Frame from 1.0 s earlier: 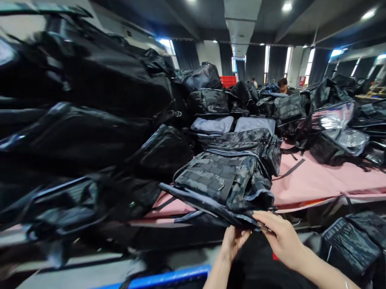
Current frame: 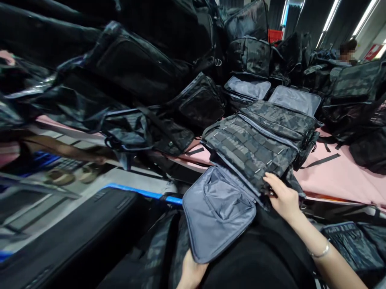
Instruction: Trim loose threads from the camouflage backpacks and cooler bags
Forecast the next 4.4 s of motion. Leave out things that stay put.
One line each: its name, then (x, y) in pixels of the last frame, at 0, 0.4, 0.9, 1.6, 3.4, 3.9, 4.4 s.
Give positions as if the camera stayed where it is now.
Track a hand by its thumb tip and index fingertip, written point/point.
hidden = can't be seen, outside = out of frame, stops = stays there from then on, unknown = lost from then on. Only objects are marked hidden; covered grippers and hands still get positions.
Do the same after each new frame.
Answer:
camouflage backpack: (259, 149) (266, 145) (256, 148) (247, 155) (253, 155) (261, 152) (267, 145)
thread snips with red ribbon: (271, 192) (288, 176) (251, 202) (291, 143) (308, 167) (306, 162) (318, 143)
right hand: (273, 191)/(263, 178) (284, 176)/(280, 166) (261, 205)/(249, 197) (287, 144)/(287, 137) (297, 165)/(303, 164) (296, 160)/(302, 160) (317, 141)/(316, 143)

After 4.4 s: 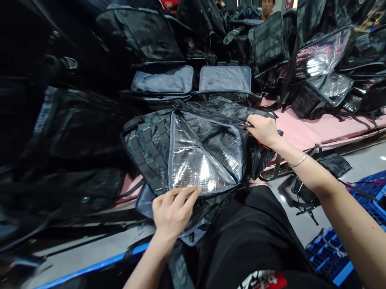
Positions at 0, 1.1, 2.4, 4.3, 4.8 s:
camouflage backpack: (196, 153) (217, 125) (202, 139) (199, 142) (206, 156)
thread snips with red ribbon: (249, 125) (279, 205) (270, 197) (263, 98) (241, 96)
left hand: (191, 197)/(202, 190) (199, 178)/(197, 169) (182, 187)/(183, 191) unknown
right hand: (247, 124)/(248, 125) (275, 201)/(275, 204) (267, 194)/(266, 197) (254, 97)/(252, 96) (242, 96)/(241, 97)

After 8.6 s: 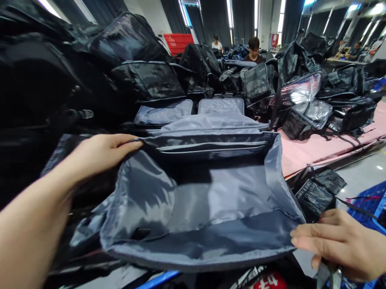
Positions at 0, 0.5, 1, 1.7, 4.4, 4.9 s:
camouflage backpack: (202, 193) (207, 202) (193, 181) (206, 197) (229, 183) (230, 183)
thread snips with red ribbon: (329, 273) (284, 139) (271, 120) (270, 142) (281, 193) (277, 191)
right hand: (318, 254)/(297, 242) (279, 148)/(278, 140) (263, 128)/(275, 132) (265, 144)/(253, 147) (275, 194)/(274, 192) (272, 190)/(272, 191)

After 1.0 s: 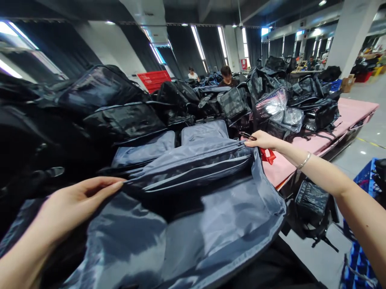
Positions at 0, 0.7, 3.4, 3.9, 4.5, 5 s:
camouflage backpack: (184, 213) (198, 225) (226, 205) (227, 205) (222, 205) (221, 198)
thread snips with red ribbon: (247, 136) (250, 156) (278, 201) (274, 199) (274, 194) (277, 190)
left hand: (126, 182)/(129, 182) (176, 193)/(194, 185) (187, 283)/(191, 278) unknown
right hand: (243, 145)/(254, 146) (245, 160)/(236, 165) (273, 203)/(271, 202) (269, 200)/(269, 201) (267, 196)/(270, 200) (269, 193)/(272, 196)

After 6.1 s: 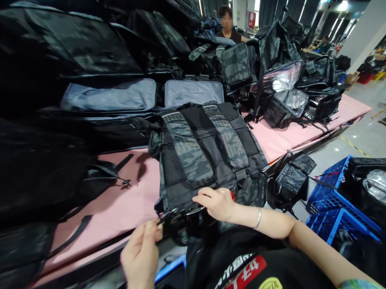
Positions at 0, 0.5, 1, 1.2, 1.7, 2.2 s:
thread snips with red ribbon: (228, 195) (236, 199) (275, 169) (273, 168) (274, 168) (264, 170)
left hand: (150, 225)/(154, 236) (168, 231)/(164, 229) (208, 228)/(205, 230) (186, 226)/(191, 225) (174, 185)/(190, 178) (193, 236)/(196, 235)
right hand: (204, 200)/(193, 201) (229, 188)/(223, 190) (270, 168)/(268, 167) (268, 168)/(267, 171) (269, 168)/(266, 170) (258, 169)/(260, 169)

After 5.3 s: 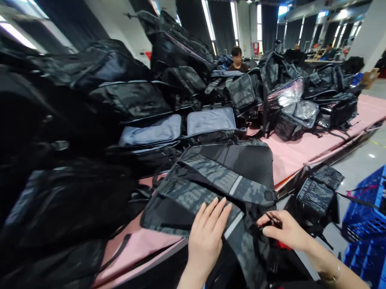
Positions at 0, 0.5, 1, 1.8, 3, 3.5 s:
camouflage backpack: (217, 193) (218, 194) (228, 194) (236, 176) (226, 177) (223, 179)
thread snips with red ribbon: (273, 221) (290, 209) (289, 216) (277, 218) (258, 225) (265, 222)
left hand: (212, 226)/(230, 207) (46, 236)/(43, 240) (172, 224)/(180, 220) (200, 195)/(194, 185) outside (206, 262)/(216, 247)
right hand: (262, 229)/(258, 225) (278, 210)/(273, 206) (280, 213)/(276, 209) (269, 211)/(265, 207) (250, 220)/(244, 216) (256, 223)/(254, 216)

